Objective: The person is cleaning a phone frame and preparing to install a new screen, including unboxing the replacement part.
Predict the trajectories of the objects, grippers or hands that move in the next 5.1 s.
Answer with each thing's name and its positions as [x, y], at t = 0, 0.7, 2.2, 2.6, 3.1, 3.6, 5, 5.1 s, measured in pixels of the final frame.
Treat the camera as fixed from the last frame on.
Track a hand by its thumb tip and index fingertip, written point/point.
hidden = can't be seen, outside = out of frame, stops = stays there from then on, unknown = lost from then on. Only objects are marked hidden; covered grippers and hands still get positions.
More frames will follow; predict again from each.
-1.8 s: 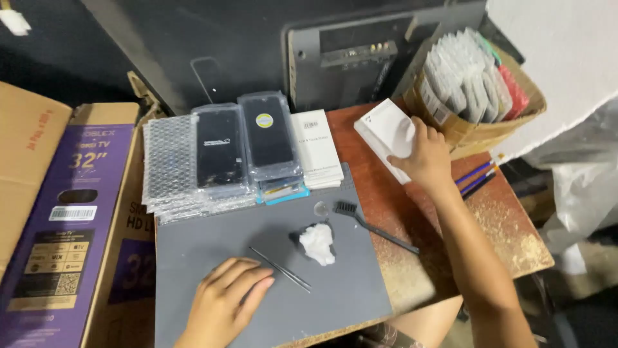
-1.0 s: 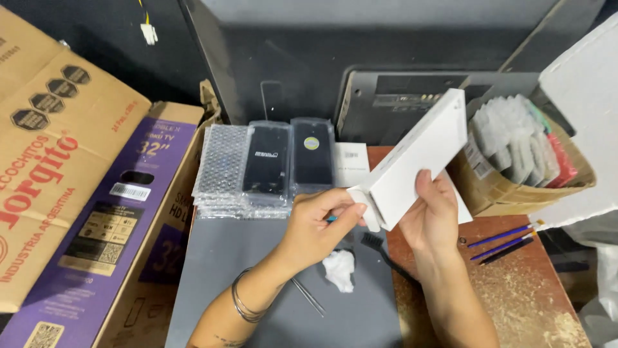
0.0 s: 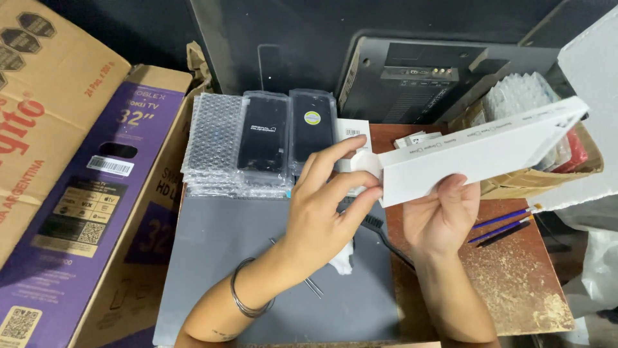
white cardboard screen box: [478, 153] [443, 168] [422, 167] stops
bubble wrap sleeve: hidden hidden [376, 151] [396, 161] [385, 171] [227, 182] [230, 221] [230, 221]
phone screen assembly with frame: hidden hidden [378, 152] [397, 162] [392, 173] [515, 142] [321, 164] [323, 160]
left hand: [375, 185]/[373, 183] [370, 191]/[366, 198] [310, 139]/[313, 138] [330, 157]/[332, 153] [308, 158]/[307, 158] [165, 181]/[166, 179] [267, 139]/[358, 129] [272, 135]/[355, 127]
right hand: [462, 177]/[463, 143] [427, 193]/[431, 153] [452, 166]/[451, 156] [439, 165]/[451, 162] [445, 186]/[454, 173] [572, 172]/[583, 167] [361, 234]/[394, 221] [361, 225]/[392, 204]

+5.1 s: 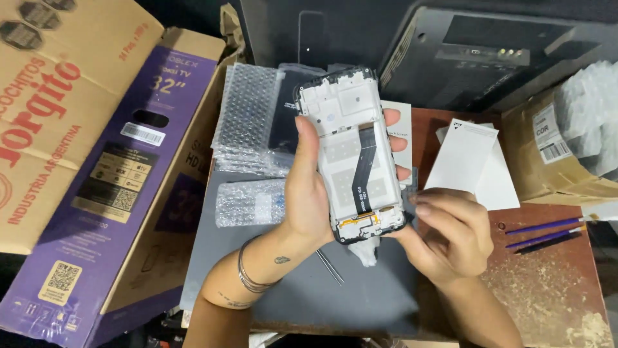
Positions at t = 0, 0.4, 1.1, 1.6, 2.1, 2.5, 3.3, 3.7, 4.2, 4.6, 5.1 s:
phone screen assembly with frame: [351, 155] [372, 166] [309, 133] [269, 149] [284, 178] [333, 183] [336, 190] [352, 193] [344, 193] [352, 193] [360, 197]
metal tweezers: [329, 265] [329, 265] [329, 265] [329, 265] [406, 263] [518, 260] [460, 282] [440, 259] [495, 292] [497, 284] [519, 304]
left hand: [297, 122]/[392, 119] [348, 122]/[402, 132] [296, 117]/[336, 93] [246, 152]/[303, 118] [270, 179]/[320, 114] [340, 188]/[369, 131] [342, 192]/[372, 141] [360, 201]/[389, 153] [352, 200]/[379, 146] [358, 190]/[390, 151] [369, 199]/[399, 160]
right hand: [386, 227]/[425, 210] [399, 232]/[420, 208] [407, 196]/[418, 179] [330, 258]/[330, 229] [358, 237]/[376, 246] [470, 235]/[468, 216] [424, 267]/[413, 248] [418, 260]/[401, 248] [457, 275]/[451, 253] [458, 267]/[453, 254] [479, 291]/[471, 266]

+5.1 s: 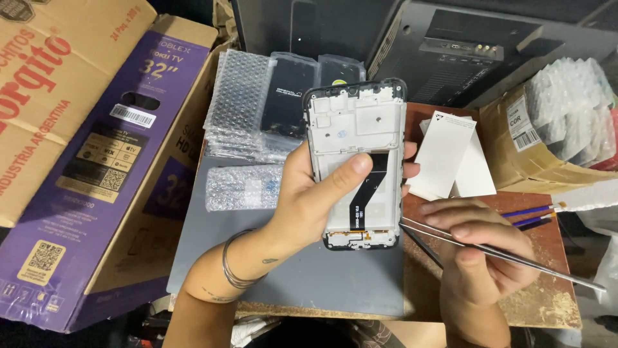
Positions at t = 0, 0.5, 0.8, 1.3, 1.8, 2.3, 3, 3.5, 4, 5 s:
phone screen assembly with frame: [357, 164] [343, 155] [354, 153] [423, 210] [424, 213] [426, 216] [403, 217] [327, 139] [334, 149] [402, 156]
metal tweezers: [500, 252] [491, 272] [495, 267] [587, 263] [589, 289] [578, 311] [537, 253] [413, 218] [365, 204] [365, 204]
black cleaning brush: [422, 246] [422, 246] [422, 246] [422, 246] [422, 246] [422, 246] [422, 246] [413, 234] [505, 169] [415, 145]
left hand: [367, 162]/[393, 132] [353, 150]/[376, 117] [370, 160]/[384, 121] [394, 191]/[440, 191] [398, 193]/[443, 199] [375, 199]/[445, 198] [415, 216]/[417, 173] [346, 138]/[329, 64] [283, 117]/[360, 72] [378, 160]/[414, 106]
right hand: [464, 253]/[457, 234] [450, 264]/[436, 245] [460, 251]/[455, 236] [563, 268]/[547, 242] [554, 291]/[538, 263] [535, 304]/[524, 280] [506, 253]/[507, 232] [372, 212]/[393, 205] [509, 174]/[514, 153] [470, 169]/[430, 147]

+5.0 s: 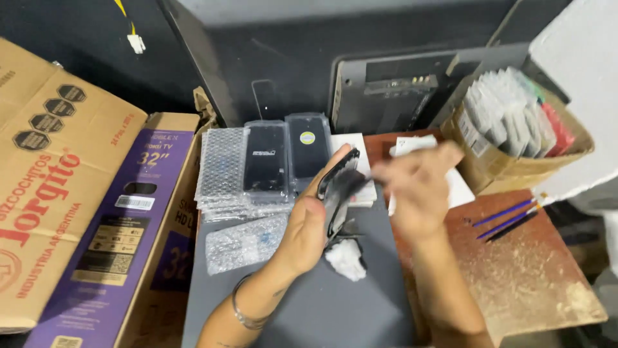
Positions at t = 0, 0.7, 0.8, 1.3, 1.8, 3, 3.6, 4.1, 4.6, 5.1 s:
phone screen assembly with frame: [338, 193] [341, 203] [341, 207] [359, 213] [340, 217] [354, 238] [359, 237] [338, 223] [312, 210] [279, 199]
black cleaning brush: [375, 176] [379, 188] [395, 168] [432, 178] [403, 235] [415, 244] [415, 247] [418, 197] [392, 200] [373, 196]
left hand: [310, 203]/[345, 152] [312, 195]/[350, 156] [317, 201]/[353, 160] [363, 254]/[371, 177] [357, 245]/[357, 182] [328, 233]/[378, 211] [343, 229]/[387, 209] [357, 235]/[352, 218] [335, 214]/[326, 203] [283, 186]/[300, 163]
right hand: [399, 190]/[372, 179] [393, 199]/[372, 188] [406, 177]/[395, 162] [449, 181]/[428, 171] [417, 252]/[399, 229] [428, 245]/[410, 234] [429, 253]/[402, 233] [429, 201]/[412, 186] [393, 202]/[384, 191] [368, 207]/[364, 193]

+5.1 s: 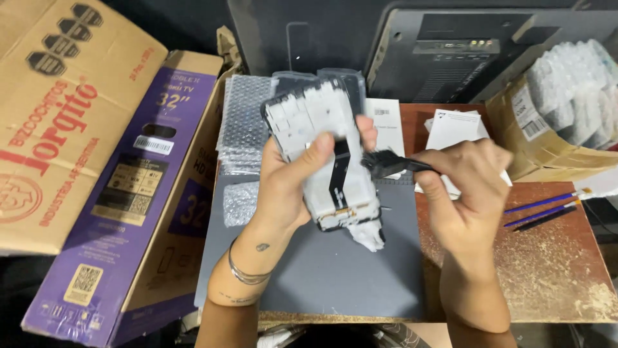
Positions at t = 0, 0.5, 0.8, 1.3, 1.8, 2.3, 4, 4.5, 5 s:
phone screen assembly with frame: [323, 155] [299, 145] [300, 146] [303, 146] [341, 162] [290, 139] [297, 169] [317, 153] [355, 193]
metal tweezers: [384, 208] [384, 208] [384, 208] hidden hidden hidden hidden [406, 163] [527, 235]
black cleaning brush: [420, 166] [392, 177] [385, 184] [386, 208] [383, 215] [383, 195] [405, 189] stops
left hand: [333, 139]/[351, 116] [283, 126]/[333, 113] [284, 143]/[333, 120] [274, 114]/[320, 114] [309, 130]/[367, 138] [219, 110]/[316, 102] [230, 106]/[323, 113] [308, 117]/[335, 105] [359, 164]/[372, 158]
right hand: [420, 177]/[413, 161] [395, 184]/[393, 171] [384, 187]/[386, 184] [388, 216]/[380, 199] [381, 221]/[377, 208] [374, 198]/[379, 204] [369, 201]/[369, 208] [405, 173]/[393, 163] [562, 247]/[528, 225]

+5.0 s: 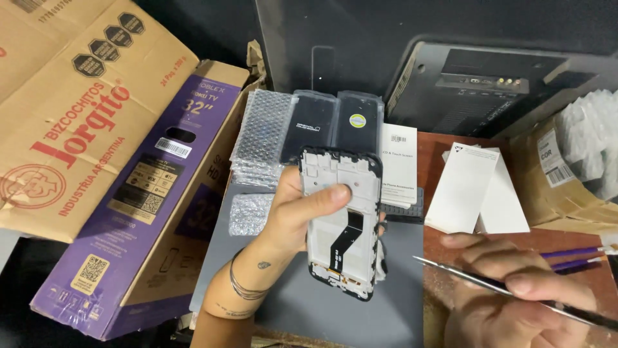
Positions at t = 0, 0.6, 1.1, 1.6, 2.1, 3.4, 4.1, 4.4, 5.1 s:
phone screen assembly with frame: [342, 222] [360, 241] [366, 248] [373, 252] [376, 250] [365, 248] [365, 244] [354, 236] [246, 176]
metal tweezers: [512, 292] [503, 308] [511, 308] [512, 300] [516, 299] [445, 303] [442, 302] [420, 305] [388, 225]
left hand: [348, 194]/[364, 189] [370, 221]/[380, 218] [377, 231]/[391, 234] [384, 238]/[387, 236] [386, 240]/[370, 243] [378, 229]/[347, 237] [378, 227]/[354, 234] [367, 216]/[324, 228] [239, 169]/[239, 157]
right hand: [545, 312]/[516, 281] [501, 307]/[490, 296] [522, 320]/[522, 289] [522, 307]/[492, 276] [524, 314]/[502, 279] [456, 328]/[438, 307] [449, 320]/[435, 306] [423, 335]/[418, 312] [382, 243]/[409, 241]

